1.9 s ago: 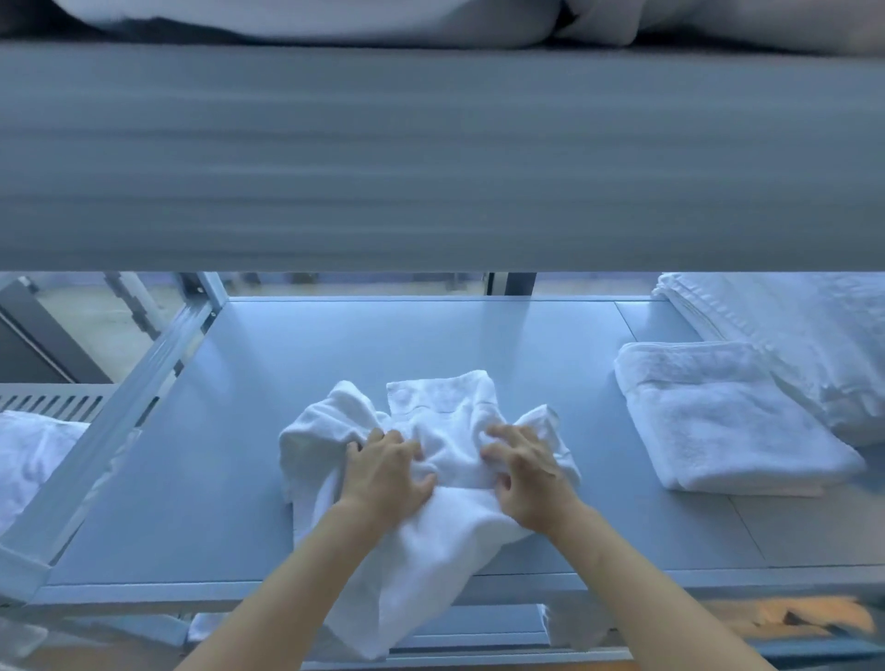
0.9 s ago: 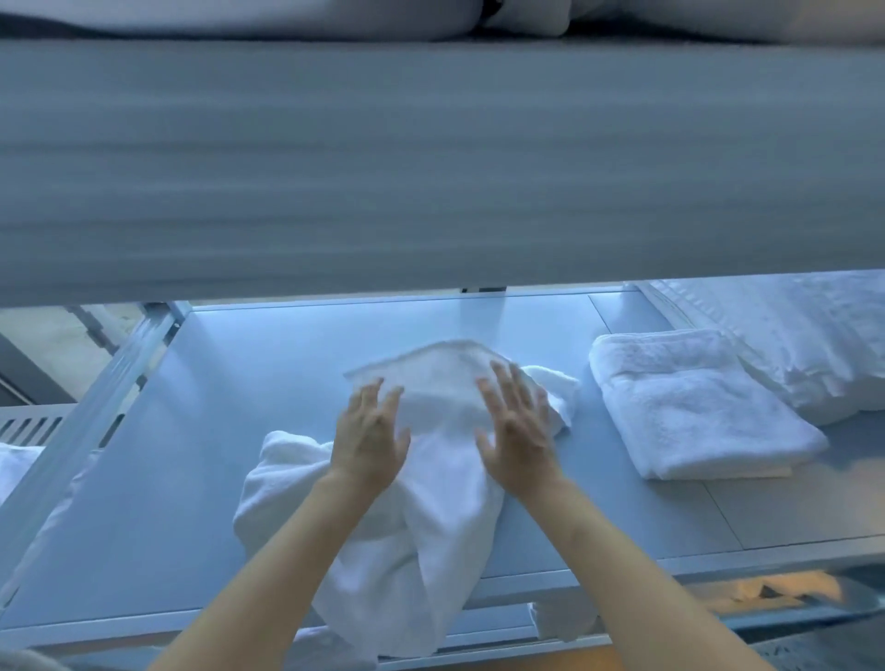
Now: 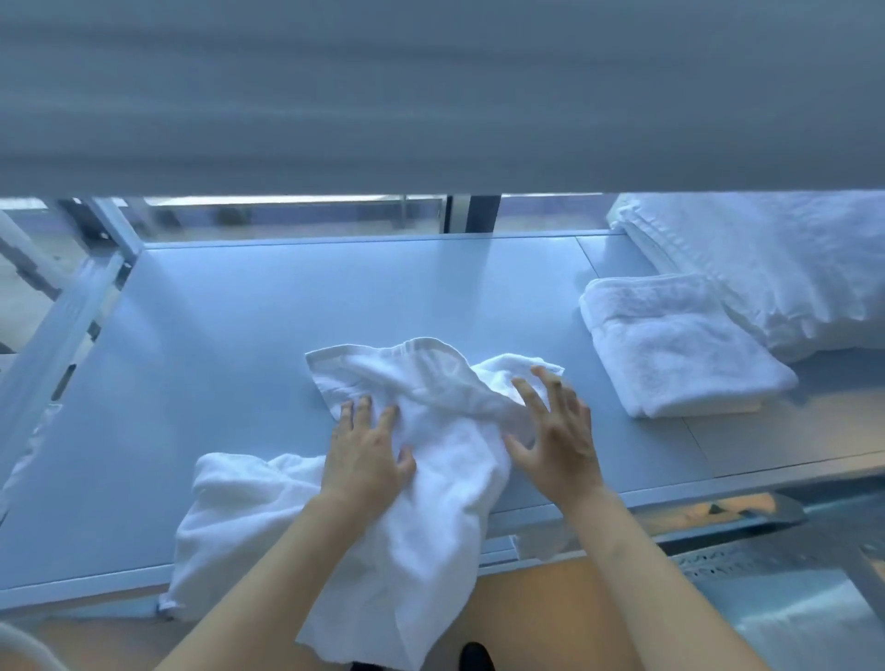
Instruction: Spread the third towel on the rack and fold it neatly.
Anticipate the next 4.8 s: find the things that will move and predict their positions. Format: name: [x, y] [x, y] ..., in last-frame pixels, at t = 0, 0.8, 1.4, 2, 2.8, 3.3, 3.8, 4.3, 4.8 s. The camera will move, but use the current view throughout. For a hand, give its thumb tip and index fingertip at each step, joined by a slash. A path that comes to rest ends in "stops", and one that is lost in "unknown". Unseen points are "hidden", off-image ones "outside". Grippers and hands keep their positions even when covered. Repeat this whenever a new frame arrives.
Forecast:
white terry towel: [408, 498] [382, 453] [440, 483] [391, 475] [480, 503] [428, 489] [443, 506] [435, 487] [430, 497]
left hand: [406, 446]/[392, 407] [350, 410]/[336, 376] [404, 497]/[399, 455] [325, 431]/[322, 390] [379, 544]/[379, 549] [321, 505]/[314, 494] [355, 541]/[331, 512] [327, 484]/[316, 444] [327, 504]/[315, 459]
right hand: [511, 434]/[516, 385] [436, 379]/[433, 351] [537, 429]/[535, 399] [516, 362]/[521, 342] [599, 506]/[600, 468] [548, 455]/[556, 422] [640, 538]/[611, 478] [612, 475]/[575, 430] [622, 507]/[587, 463]

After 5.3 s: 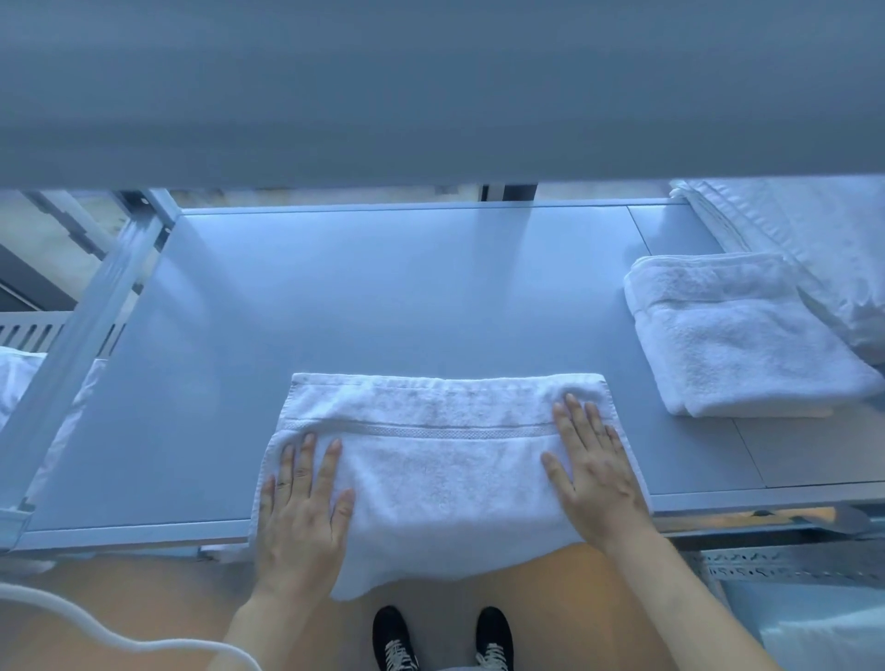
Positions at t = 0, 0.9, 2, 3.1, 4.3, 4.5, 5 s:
white terry towel: [445, 481] [442, 445] [440, 416] [442, 419] [439, 399] [433, 403] [427, 418]
left hand: [343, 490]/[329, 445] [341, 391]/[335, 363] [372, 376]/[352, 338] [362, 475]/[351, 425] [408, 490]/[403, 438] [361, 495]/[355, 444] [319, 535]/[307, 469]
right hand: [551, 453]/[561, 405] [544, 460]/[548, 414] [524, 356]/[533, 322] [557, 450]/[560, 402] [449, 469]/[443, 421] [487, 479]/[477, 430] [560, 519]/[550, 453]

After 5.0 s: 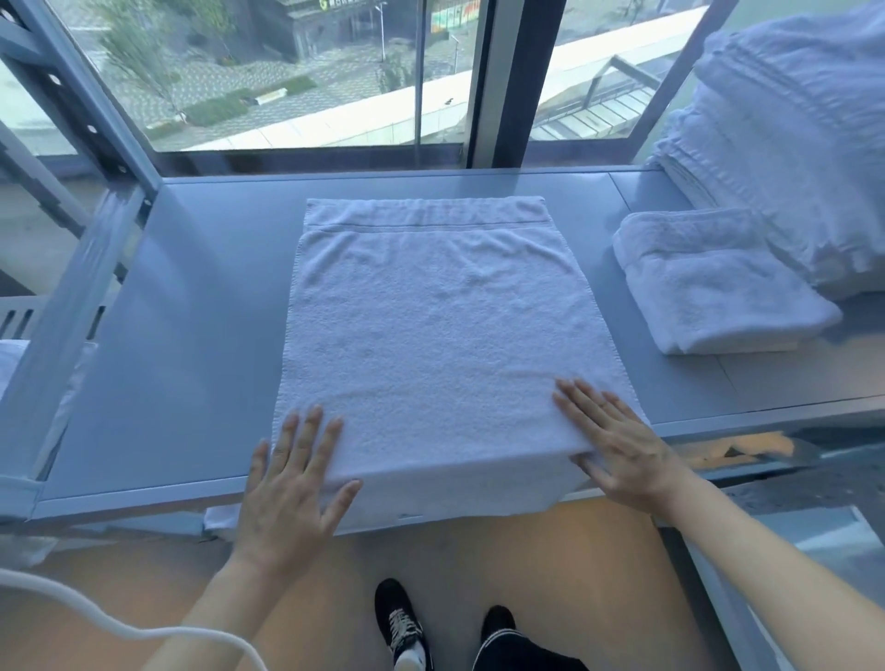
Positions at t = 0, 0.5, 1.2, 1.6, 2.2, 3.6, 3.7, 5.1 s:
white terry towel: [445, 367] [473, 410] [483, 579] outside outside [450, 451] [440, 438] [438, 415]
left hand: [351, 480]/[332, 421] [349, 492]/[332, 478] outside/[265, 657] outside outside [257, 410]/[277, 385] [260, 394]/[283, 373] [392, 418]/[370, 377]
right hand: [572, 453]/[561, 392] [608, 444]/[594, 413] [696, 519]/[685, 499] outside outside [609, 359]/[603, 353] [597, 357]/[592, 352] [503, 416]/[500, 370]

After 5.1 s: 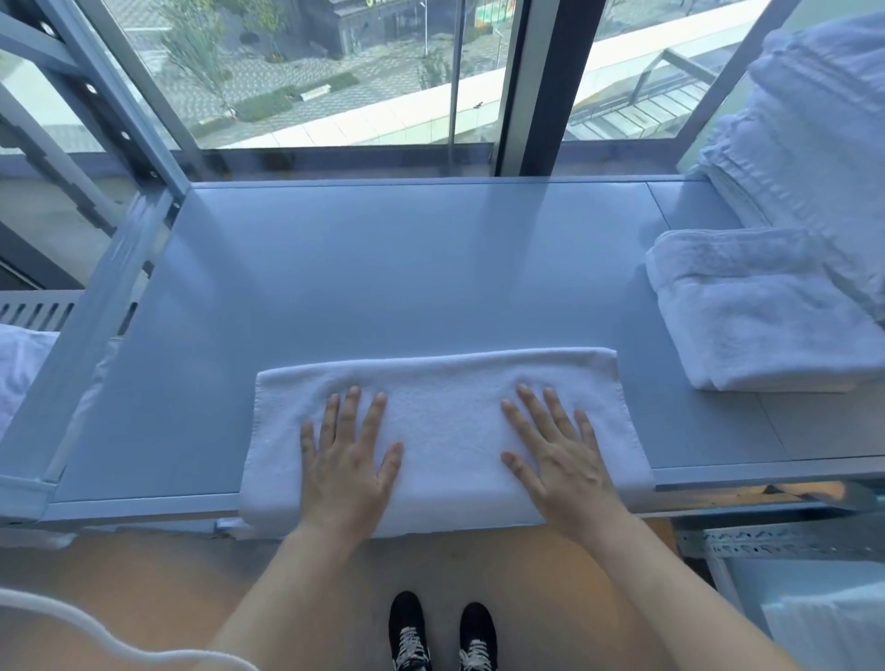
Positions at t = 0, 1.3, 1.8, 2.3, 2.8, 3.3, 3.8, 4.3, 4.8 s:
white terry towel: [442, 443] [434, 385] [440, 332] [442, 335] [440, 333] [439, 341] [444, 348] [441, 357] [442, 378]
left hand: [394, 443]/[376, 397] [373, 438]/[363, 392] [387, 361]/[379, 325] [388, 459]/[402, 438] [293, 447]/[320, 423] [298, 488]/[314, 467] [280, 488]/[296, 468] [354, 425]/[354, 415] [373, 392]/[361, 350]
right hand: [511, 449]/[511, 398] [516, 409]/[514, 364] [513, 338]/[513, 302] [469, 455]/[450, 425] [584, 444]/[538, 407] [597, 441]/[557, 401] [642, 458]/[596, 419] [528, 416]/[522, 374] [533, 386]/[535, 344]

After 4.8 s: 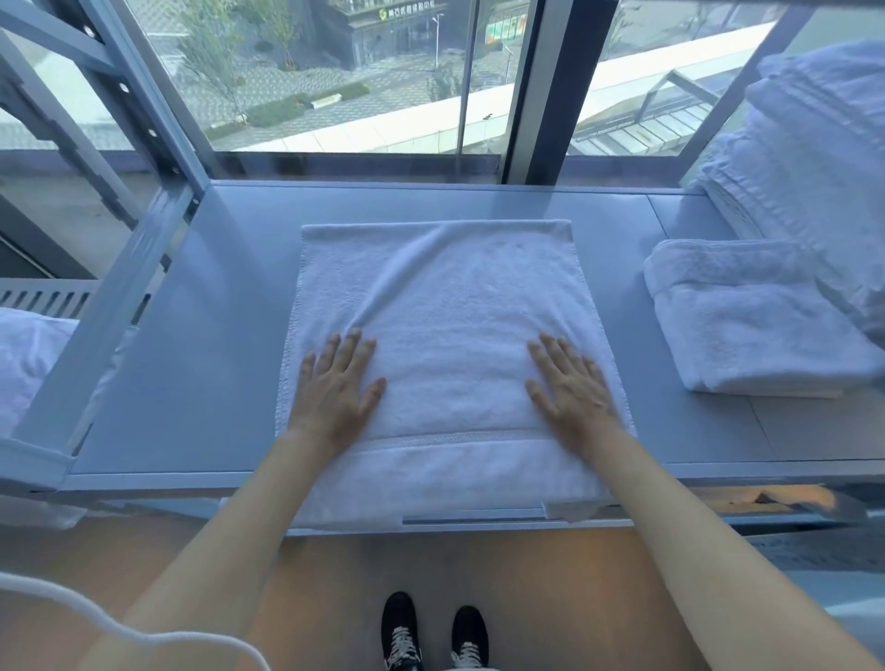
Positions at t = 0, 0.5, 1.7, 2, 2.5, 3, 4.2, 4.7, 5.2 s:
white terry towel: [445, 371] [449, 385] [464, 425] [468, 423] [473, 431] [468, 452] [501, 591] [507, 457] [481, 402]
left hand: [380, 380]/[369, 341] [417, 367]/[407, 327] [389, 466]/[376, 413] [395, 470]/[380, 411] [390, 499]/[374, 429] [359, 504]/[362, 481] [316, 550]/[317, 543] [332, 408]/[357, 381] [400, 394]/[417, 368]
right hand: [533, 382]/[535, 342] [491, 362]/[491, 324] [560, 474]/[564, 415] [557, 495]/[559, 413] [558, 488]/[556, 415] [585, 496]/[571, 448] [707, 563]/[684, 544] [662, 394]/[632, 372] [548, 422]/[542, 392]

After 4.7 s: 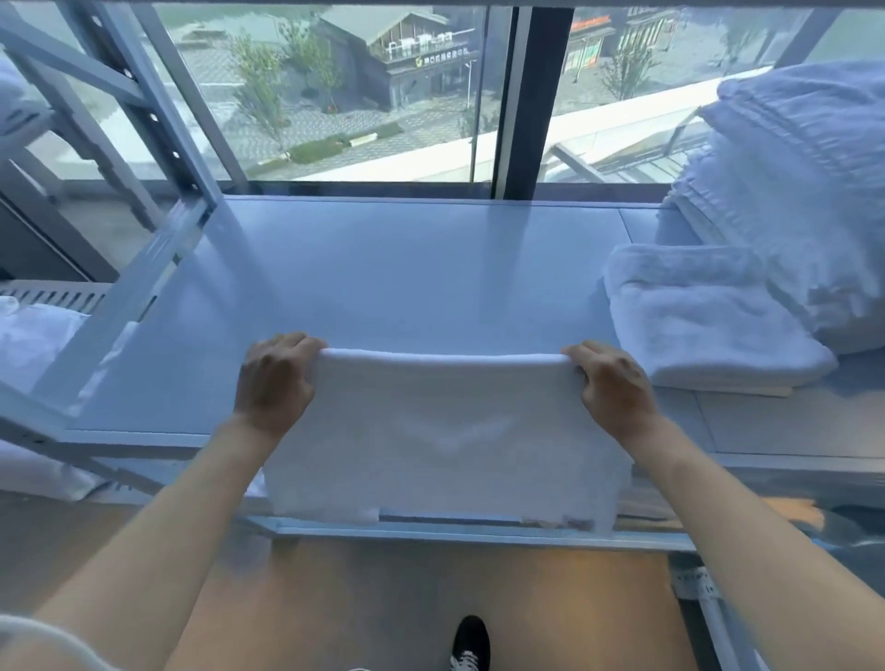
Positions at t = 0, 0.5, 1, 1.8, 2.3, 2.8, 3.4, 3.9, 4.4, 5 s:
white terry towel: [445, 432] [425, 381] [416, 383] [413, 325] [421, 364] [424, 364] [423, 367] [401, 376] [401, 391] [410, 413]
left hand: [287, 377]/[314, 357] [352, 371]/[370, 349] [363, 461]/[381, 406] [271, 217]/[299, 199] [267, 422]/[311, 386] [389, 352]/[395, 320] [333, 349]/[336, 317] [331, 406]/[313, 372] [371, 409]/[375, 362] [375, 473]/[378, 417]
right hand: [599, 381]/[571, 360] [487, 402]/[483, 375] [495, 459]/[461, 404] [576, 228]/[551, 213] [590, 425]/[545, 388] [411, 362]/[418, 324] [506, 347]/[520, 314] [399, 364]/[428, 331] [391, 421]/[390, 362] [430, 468]/[428, 400]

